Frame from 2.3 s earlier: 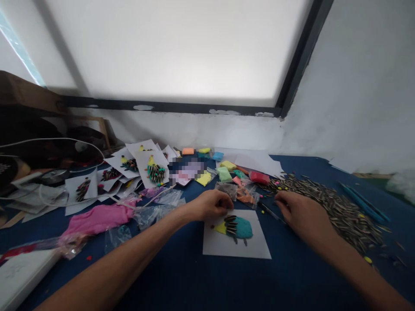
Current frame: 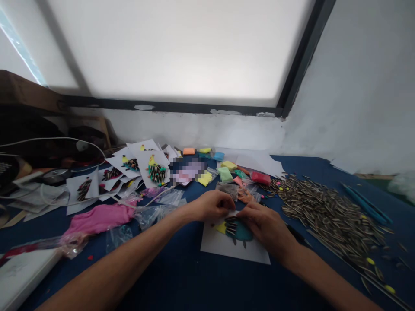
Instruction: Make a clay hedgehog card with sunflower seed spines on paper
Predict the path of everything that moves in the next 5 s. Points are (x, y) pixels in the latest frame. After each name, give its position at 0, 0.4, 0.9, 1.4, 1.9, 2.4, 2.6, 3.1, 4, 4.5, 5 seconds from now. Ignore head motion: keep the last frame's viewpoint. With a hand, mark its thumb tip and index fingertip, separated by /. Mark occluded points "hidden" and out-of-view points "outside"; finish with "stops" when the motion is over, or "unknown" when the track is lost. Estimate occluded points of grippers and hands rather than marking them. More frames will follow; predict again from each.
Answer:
striped sunflower seed: hidden hidden hidden (272, 193) (250, 215) (239, 219) (238, 218) (236, 218) hidden hidden hidden
right hand: (243, 214)/(236, 220) (242, 216)/(235, 221) (279, 194)/(271, 194) (274, 196)/(272, 199) (254, 214)/(252, 219) (246, 219)/(241, 223) (245, 218)/(241, 223) (245, 217)/(240, 223) (261, 202)/(256, 205) (286, 204)/(281, 207) (281, 196)/(276, 197)

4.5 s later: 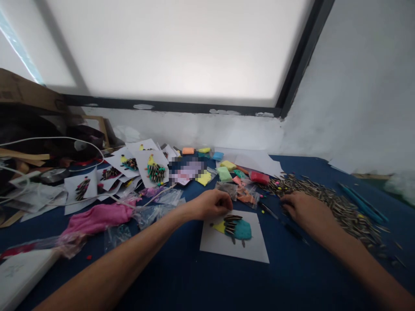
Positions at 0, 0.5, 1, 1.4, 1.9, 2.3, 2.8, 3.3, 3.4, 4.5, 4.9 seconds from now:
striped sunflower seed: hidden (277, 192) (243, 220) (238, 220) (236, 218) (234, 220) (235, 219) hidden hidden hidden hidden
left hand: (226, 211)/(231, 212) (225, 211)/(231, 212) (227, 211)/(232, 212) (234, 213)/(233, 213) (236, 216)/(233, 213) (235, 217)/(232, 213) (235, 217)/(232, 214) (233, 215)/(232, 213) (233, 216)/(232, 214) (230, 208)/(232, 209) (225, 208)/(231, 208)
right hand: (284, 203)/(280, 207) (279, 196)/(275, 197) (249, 219)/(245, 223) (245, 219)/(241, 224) (241, 218)/(237, 223) (241, 218)/(236, 225) (241, 220)/(237, 225) (272, 202)/(270, 206) (272, 203)/(270, 206) (296, 216)/(296, 223) (290, 211)/(290, 217)

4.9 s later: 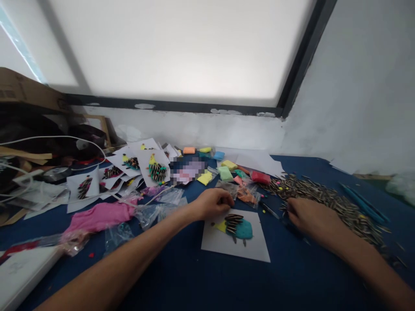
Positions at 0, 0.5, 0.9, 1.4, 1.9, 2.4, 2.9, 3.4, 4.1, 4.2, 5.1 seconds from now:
striped sunflower seed: (287, 207) (263, 208) (242, 221) (241, 223) (239, 224) (239, 222) hidden hidden hidden hidden hidden
striped sunflower seed: hidden hidden hidden hidden hidden hidden hidden hidden (283, 204) (275, 203) (241, 226)
left hand: (226, 207)/(232, 207) (226, 208)/(231, 210) (227, 208)/(235, 212) (226, 207)/(236, 211) (226, 208)/(236, 211) (226, 208)/(236, 211) (231, 211)/(236, 212) stops
right hand: (291, 211)/(291, 217) (268, 209)/(264, 212) (250, 222)/(243, 225) (252, 224)/(244, 226) (246, 223)/(241, 228) (247, 221)/(242, 229) (278, 207)/(273, 209) (284, 214)/(283, 219) (286, 205)/(283, 205) (278, 206)/(274, 206) (249, 227)/(243, 231)

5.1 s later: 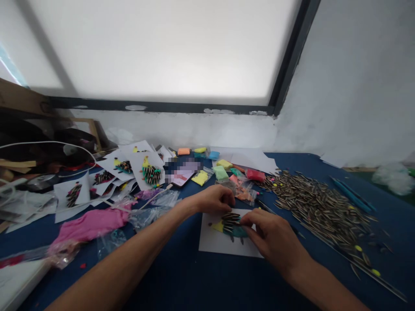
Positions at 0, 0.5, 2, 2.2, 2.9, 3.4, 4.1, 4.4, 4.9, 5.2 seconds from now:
white paper card with clay hedgehog: (231, 232) (231, 231) (232, 231) (232, 231) (238, 229) stops
striped sunflower seed: hidden hidden hidden (277, 201) (255, 210) (242, 218) (249, 224) (246, 225) stops
left hand: (229, 211)/(233, 208) (229, 211)/(234, 208) (230, 210)/(232, 211) (228, 208)/(231, 211) (234, 205)/(234, 209) (234, 206)/(235, 208) (237, 205)/(237, 208) stops
right hand: (246, 224)/(240, 229) (242, 223)/(237, 229) (281, 205)/(279, 211) (279, 204)/(278, 208) (257, 212)/(253, 214) (251, 221)/(241, 225) (259, 225)/(254, 231) (255, 227)/(251, 231) (250, 226)/(247, 233) (250, 225)/(247, 235)

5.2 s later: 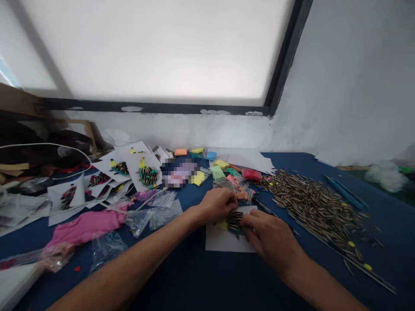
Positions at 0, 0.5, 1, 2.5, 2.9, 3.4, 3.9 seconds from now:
white paper card with clay hedgehog: (237, 229) (238, 228) (245, 229) (246, 230) stops
striped sunflower seed: hidden hidden hidden (258, 207) (251, 205) (257, 215) (257, 217)
left hand: (234, 205)/(235, 207) (233, 205)/(235, 208) (240, 205)/(240, 210) (243, 206)/(244, 209) (244, 206)/(245, 208) (243, 206)/(248, 206) (237, 203)/(250, 210)
right hand: (246, 223)/(243, 233) (254, 211)/(252, 217) (280, 202)/(278, 209) (264, 208)/(260, 213) (255, 206)/(250, 209) (262, 215)/(257, 218) (262, 218)/(259, 221)

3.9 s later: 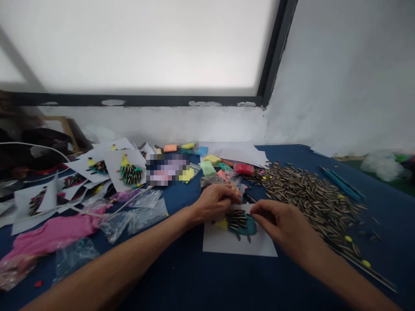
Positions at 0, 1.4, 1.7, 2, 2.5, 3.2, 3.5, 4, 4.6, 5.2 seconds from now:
striped sunflower seed: hidden hidden hidden hidden (277, 198) (255, 212) (251, 216) (249, 215) (247, 216) hidden
right hand: (254, 214)/(250, 218) (250, 213)/(248, 219) (272, 197)/(268, 200) (283, 196)/(278, 196) (281, 198)/(277, 201) (258, 212)/(254, 218) (259, 215)/(256, 222) (258, 216)/(252, 220) (254, 215)/(252, 225) (279, 196)/(271, 197)

